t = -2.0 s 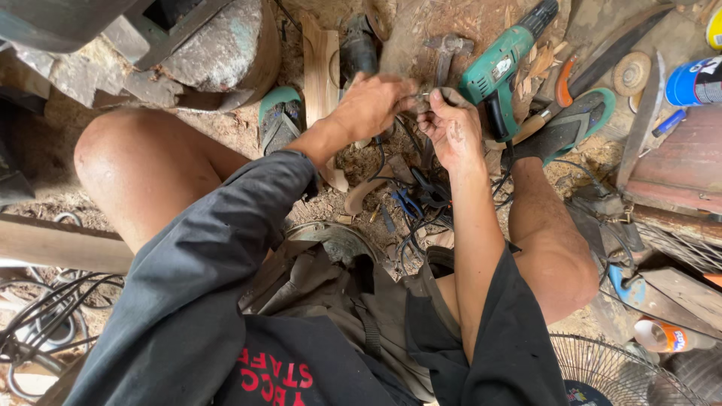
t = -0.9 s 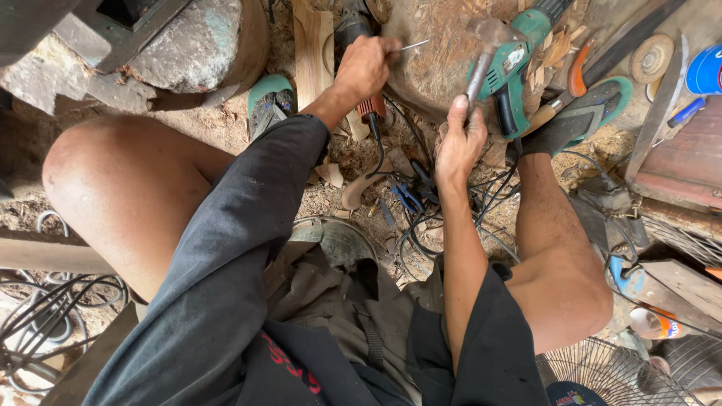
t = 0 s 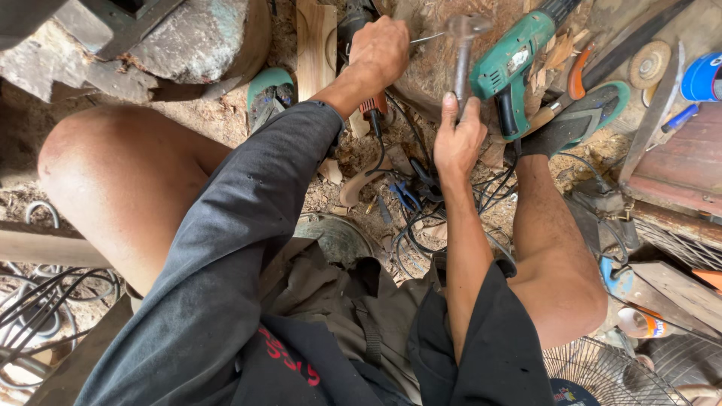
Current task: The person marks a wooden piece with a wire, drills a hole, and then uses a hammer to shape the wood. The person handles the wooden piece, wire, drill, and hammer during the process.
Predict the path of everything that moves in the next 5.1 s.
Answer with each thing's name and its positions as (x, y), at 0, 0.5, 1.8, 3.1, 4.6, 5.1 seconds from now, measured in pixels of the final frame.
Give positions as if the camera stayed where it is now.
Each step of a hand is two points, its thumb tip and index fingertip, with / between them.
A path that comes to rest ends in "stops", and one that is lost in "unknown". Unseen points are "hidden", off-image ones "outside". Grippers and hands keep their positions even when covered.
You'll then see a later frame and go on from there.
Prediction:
bent metal wire: (420, 39) (416, 50) (415, 30) (420, 96) (427, 282) (438, 270)
metal claw hammer: (461, 70) (454, 73) (467, 76) (432, 111) stops
long carved wooden sheath: (316, 54) (316, 54) (316, 54) (316, 54) (465, 268) (469, 235)
left hand: (391, 50)/(390, 54) (406, 55)/(406, 66) (408, 54)/(413, 46) (372, 35)/(371, 31) (454, 187)/(550, 213) (476, 188)/(514, 153)
right hand: (450, 96)/(456, 106) (443, 97)/(452, 113) (453, 99)/(468, 104) (420, 117)/(418, 119) (429, 302)/(433, 290) (443, 284)/(451, 280)

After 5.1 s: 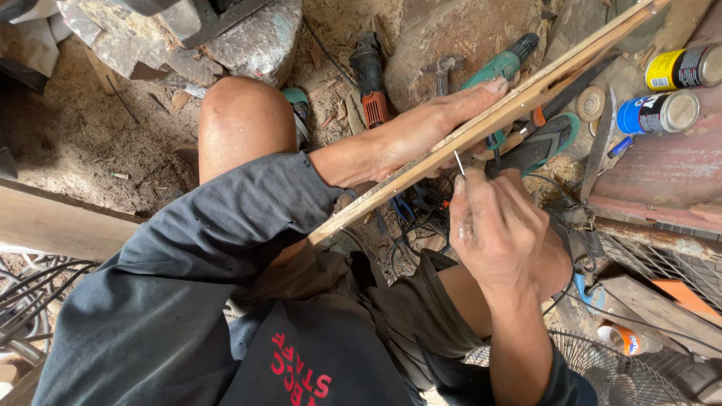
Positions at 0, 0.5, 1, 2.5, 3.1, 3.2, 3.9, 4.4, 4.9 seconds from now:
bent metal wire: (460, 166) (455, 171) (451, 180) (422, 254) (421, 249) (421, 248) (419, 243) (431, 247) (416, 245)
long carved wooden sheath: (485, 124) (483, 130) (502, 120) (519, 113) (520, 115) (514, 114) (513, 120) (491, 115) (488, 102)
left hand: (490, 85)/(504, 97) (489, 102)/(508, 103) (488, 111)/(513, 95) (485, 132)/(513, 98) (486, 137)/(512, 100) (490, 132)/(515, 100) (481, 138)/(504, 108) (474, 121)/(494, 110) (470, 113)/(485, 93)
right hand: (464, 178)/(470, 170) (462, 187)/(463, 174) (457, 190)/(460, 178) (456, 203)/(445, 193) (460, 205)/(443, 195) (454, 208)/(451, 197) (456, 206)/(445, 202) (456, 206)/(445, 190) (452, 192)/(453, 201)

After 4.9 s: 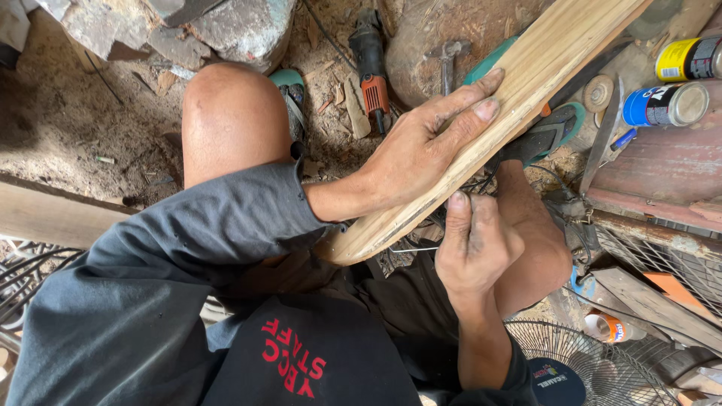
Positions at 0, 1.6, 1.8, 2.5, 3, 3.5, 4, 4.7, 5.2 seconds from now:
bent metal wire: (420, 249) hidden hidden hidden (611, 30) (645, 7) outside (643, 64) (643, 77)
long carved wooden sheath: (508, 101) (530, 111) (511, 92) (521, 41) outside outside outside outside outside
blue-handled pliers: hidden hidden hidden (408, 195) (407, 186) (405, 176) (574, 194) (519, 123) (516, 127)
left hand: (487, 114)/(502, 89) (501, 126)/(517, 99) (516, 128)/(508, 81) outside/(481, 23) outside outside outside (543, 36)/(537, 31) (549, 44)/(546, 43)
right hand: (461, 196)/(461, 204) (464, 201)/(448, 197) (461, 184)/(449, 180) (437, 141)/(442, 136) (389, 195)/(405, 178) (393, 187)/(402, 200) (588, 228)/(594, 183) (502, 149)/(573, 103) (499, 154)/(563, 108)

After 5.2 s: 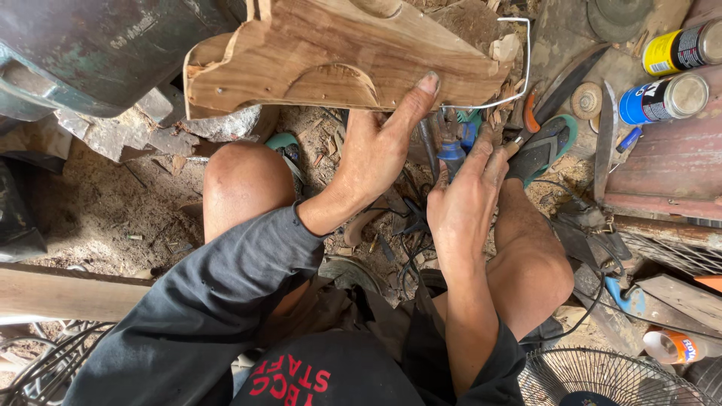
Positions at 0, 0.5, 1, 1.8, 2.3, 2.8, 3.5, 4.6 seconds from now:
bent metal wire: (522, 92) (489, 100) (439, 134) (427, 140) hidden hidden (473, 217) (445, 212)
long carved wooden sheath: (350, 59) (341, 72) (347, 78) (391, 151) (402, 165) (406, 184) (398, 164) (395, 241)
blue-handled pliers: (455, 147) (427, 156) (391, 173) (409, 200) hidden hidden hidden hidden
left hand: (429, 83)/(438, 78) (413, 96)/(409, 95) (389, 115)/(376, 102) (410, 144)/(410, 130) (413, 169)/(424, 153) (423, 181)/(438, 174) (407, 164)/(439, 153) (403, 210)/(436, 182)
right hand: (448, 174)/(490, 124) (420, 174)/(450, 155) (373, 177)/(382, 171) (397, 217)/(397, 196) (413, 190)/(424, 155) (427, 175)/(430, 157) (472, 227)/(459, 212) (452, 222)/(460, 219)

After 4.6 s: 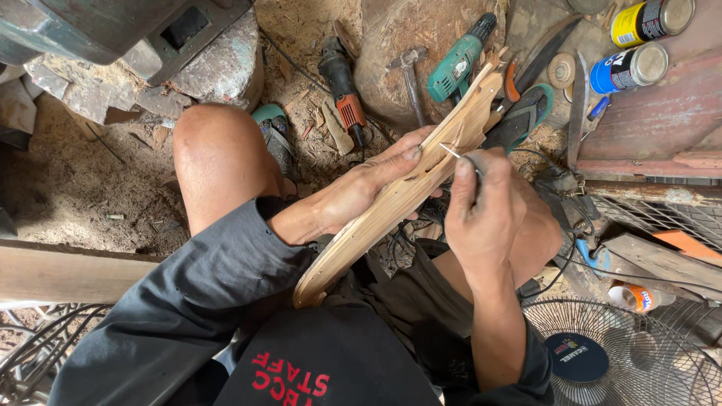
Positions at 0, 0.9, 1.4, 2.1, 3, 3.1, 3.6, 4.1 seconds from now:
bent metal wire: (453, 153) (431, 249) (447, 168) (440, 169) (427, 191) (401, 249) (406, 258) (408, 243)
long carved wooden sheath: (404, 189) (408, 201) (408, 201) (399, 183) (393, 215) stops
left hand: (413, 154)/(439, 132) (426, 185)/(445, 152) (416, 168)/(445, 155) (419, 110)/(453, 141) (417, 126)/(453, 144) (419, 128)/(451, 150) (421, 130)/(451, 147) (424, 131)/(452, 137)
right hand: (461, 162)/(468, 159) (461, 177)/(453, 185) (453, 174)/(441, 183) (460, 198)/(454, 188) (435, 192)/(441, 212) (437, 196)/(453, 217) (441, 198)/(452, 216) (443, 197)/(455, 222)

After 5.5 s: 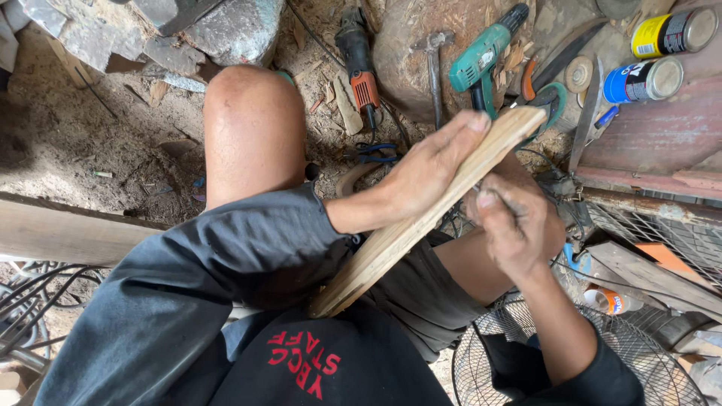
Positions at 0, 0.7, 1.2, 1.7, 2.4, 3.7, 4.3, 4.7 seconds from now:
bent metal wire: (478, 189) (538, 34) (535, 3) outside (480, 5) (377, 94) (482, 51) (504, 21)
long carved wooden sheath: (429, 212) (483, 50) (501, 22) (491, 2) outside outside (489, 11) (466, 22)
blue-handled pliers: (376, 152) (376, 152) (376, 152) (414, 162) (473, 146) (451, 136) (517, 148) (459, 153)
left hand: (483, 120)/(499, 141) (473, 36)/(493, 43) (504, 10)/outside outside (481, 28)/outside (483, 11)/(498, 41) (495, 12)/outside (480, 5)/outside
right hand: (481, 197)/(466, 207) (563, 99)/(580, 99) (377, 177)/(376, 150) (411, 176)/(416, 188) (455, 158)/(446, 160) (439, 139)/(429, 147) (525, 158)/(514, 138) (437, 149)/(437, 152)

